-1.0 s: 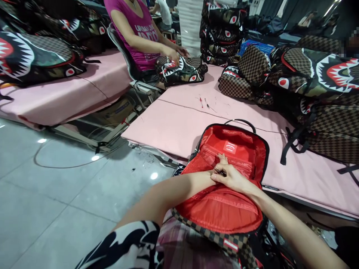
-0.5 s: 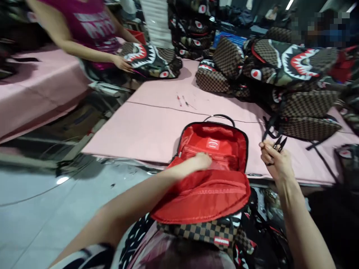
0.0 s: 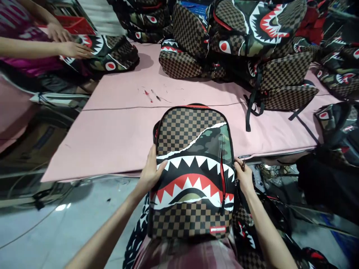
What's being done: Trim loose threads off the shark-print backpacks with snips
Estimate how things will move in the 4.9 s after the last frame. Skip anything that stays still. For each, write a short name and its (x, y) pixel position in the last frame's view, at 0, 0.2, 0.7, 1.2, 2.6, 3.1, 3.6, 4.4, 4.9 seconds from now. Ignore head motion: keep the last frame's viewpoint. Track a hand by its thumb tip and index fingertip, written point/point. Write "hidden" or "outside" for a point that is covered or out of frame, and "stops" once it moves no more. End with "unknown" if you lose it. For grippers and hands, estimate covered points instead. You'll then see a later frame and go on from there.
checkered shark-print backpack: (194, 173) (193, 175) (191, 175) (190, 174) (201, 172) (196, 171) (180, 181) (142, 204) (208, 170)
black thread snips: (244, 153) (242, 161) (229, 214) (227, 131) hidden hidden (218, 153) (179, 185) (260, 149)
left hand: (165, 161)/(156, 145) (180, 169)/(178, 153) (215, 237)/(221, 229) (211, 237)/(223, 230) (142, 186)/(156, 181) (145, 191)/(156, 187) unknown

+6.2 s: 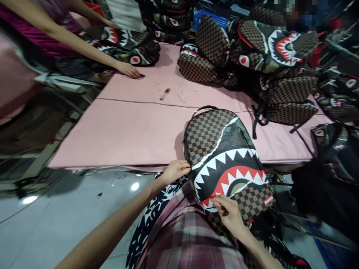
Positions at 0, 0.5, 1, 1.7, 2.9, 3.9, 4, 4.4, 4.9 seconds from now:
checkered shark-print backpack: (227, 166) (225, 164) (227, 167) (231, 175) (204, 206) (199, 186) (197, 188) (196, 187) (189, 187)
black thread snips: (223, 210) (221, 219) (242, 224) (241, 230) (236, 227) hidden hidden hidden (186, 231)
left hand: (189, 169)/(188, 174) (185, 139)/(181, 140) (194, 165)/(193, 167) (194, 170)/(190, 174) (206, 168)/(228, 146) (167, 258)/(179, 253) (163, 263)/(176, 255) outside/(179, 258) (168, 252)/(178, 249)
right hand: (217, 205)/(209, 204) (218, 215)/(210, 212) (237, 218)/(229, 214) (237, 221)/(231, 215) (216, 229)/(230, 237) (212, 233)/(196, 230) (210, 234)/(194, 231) (211, 233)/(193, 229) (194, 234)/(187, 218)

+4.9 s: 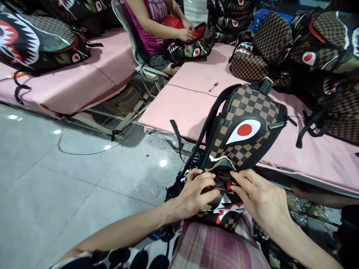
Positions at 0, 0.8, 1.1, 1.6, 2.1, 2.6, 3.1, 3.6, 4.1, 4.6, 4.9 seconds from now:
checkered shark-print backpack: (237, 153) (238, 152) (238, 152) (239, 153) (238, 152) (238, 152) (237, 151) (238, 151) (236, 154) (236, 155) (229, 155)
black thread snips: (230, 182) (227, 180) (228, 183) (229, 182) (228, 182) (227, 181) (226, 177) (238, 181) (236, 187) (239, 186) (229, 177)
left hand: (213, 190)/(219, 193) (214, 188)/(221, 191) (215, 189)/(222, 192) (215, 189)/(222, 192) (214, 189)/(222, 191) (214, 189)/(222, 191) (214, 187)/(222, 189) (211, 187)/(222, 190) (216, 175)/(216, 177) (212, 173)/(214, 177) (206, 173)/(211, 174)
right hand: (236, 185)/(232, 174) (235, 183)/(229, 177) (238, 184)/(231, 180) (238, 185)/(231, 179) (237, 185)/(229, 181) (236, 185)/(229, 180) (236, 182)/(229, 178) (242, 186)/(238, 176) (245, 194)/(242, 184) (249, 194)/(245, 183) (235, 182)/(233, 175)

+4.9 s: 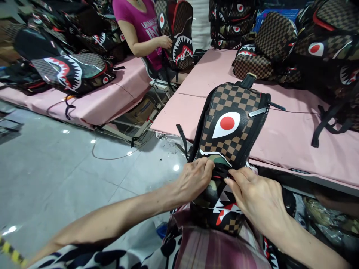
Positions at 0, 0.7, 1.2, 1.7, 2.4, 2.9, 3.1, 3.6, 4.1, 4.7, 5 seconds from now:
checkered shark-print backpack: (225, 153) (224, 154) (228, 153) (240, 150) (216, 145) (198, 145) (213, 148) (229, 155) (231, 155) (232, 156) (238, 159)
black thread snips: (224, 174) (217, 175) (242, 185) (235, 181) (303, 151) (238, 151) (266, 148) (268, 183) (242, 149) (252, 156) (264, 168)
left hand: (204, 171)/(209, 172) (204, 169)/(209, 171) (182, 151)/(182, 144) (212, 185)/(220, 187) (207, 131)/(201, 114) unknown
right hand: (228, 179)/(229, 172) (222, 176)/(221, 177) (229, 174)/(227, 174) (246, 185)/(239, 182) (301, 153)/(296, 146) (236, 149)/(232, 146) (259, 147)/(254, 138) (286, 184)/(258, 162) (242, 151)/(238, 152) (237, 160)/(242, 164) (249, 172)/(252, 170)

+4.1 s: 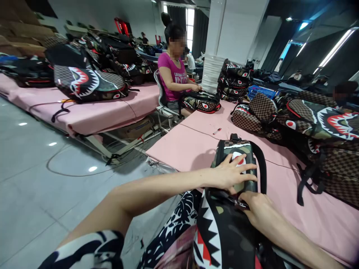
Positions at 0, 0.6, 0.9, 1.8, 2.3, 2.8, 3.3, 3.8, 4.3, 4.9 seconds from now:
checkered shark-print backpack: (233, 209) (235, 212) (241, 217) (258, 218) (245, 204) (294, 179) (281, 172) (283, 174) (288, 159) (273, 159)
black thread snips: (242, 203) (254, 216) (266, 233) (260, 235) (256, 236) (298, 221) outside outside (345, 157) (331, 148)
left hand: (234, 192)/(257, 181) (242, 196)/(260, 179) (239, 225)/(237, 210) (238, 243)/(243, 249) (253, 162)/(246, 162) (282, 168)/(272, 167) (269, 167)/(266, 172) (269, 173)/(265, 178) (291, 144)/(300, 128) (317, 170)/(304, 149)
right hand: (243, 207)/(238, 207) (241, 219)/(245, 224) (252, 236)/(255, 233) outside/(258, 260) (263, 240)/(249, 223) (327, 243)/(314, 237) (342, 173)/(329, 162) (354, 144)/(349, 146) (334, 147)/(328, 154) (332, 149)/(327, 151)

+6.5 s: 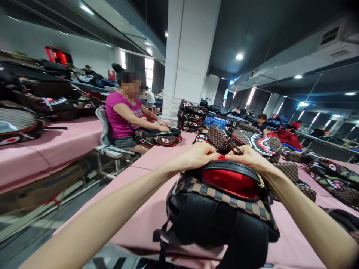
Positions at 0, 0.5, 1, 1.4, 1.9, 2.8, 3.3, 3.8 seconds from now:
checkered shark-print backpack: (223, 209) (232, 213) (237, 216) (230, 208) (230, 215) (225, 219) (235, 212) outside
black thread snips: (237, 151) (252, 159) (254, 168) (289, 187) (262, 220) (275, 205) (279, 194) hidden
left hand: (221, 156)/(211, 164) (243, 188)/(233, 184) (243, 250)/(222, 227) (225, 191)/(226, 181) (217, 198)/(226, 192) (215, 188)/(215, 194) (225, 218)/(227, 205) (215, 177)/(224, 184)
right hand: (227, 159)/(230, 163) (239, 164)/(248, 171) (242, 170)/(249, 180) (276, 187)/(266, 197) (266, 203)/(247, 196) (259, 197)/(255, 203) (265, 206)/(251, 196) (241, 194)/(238, 194)

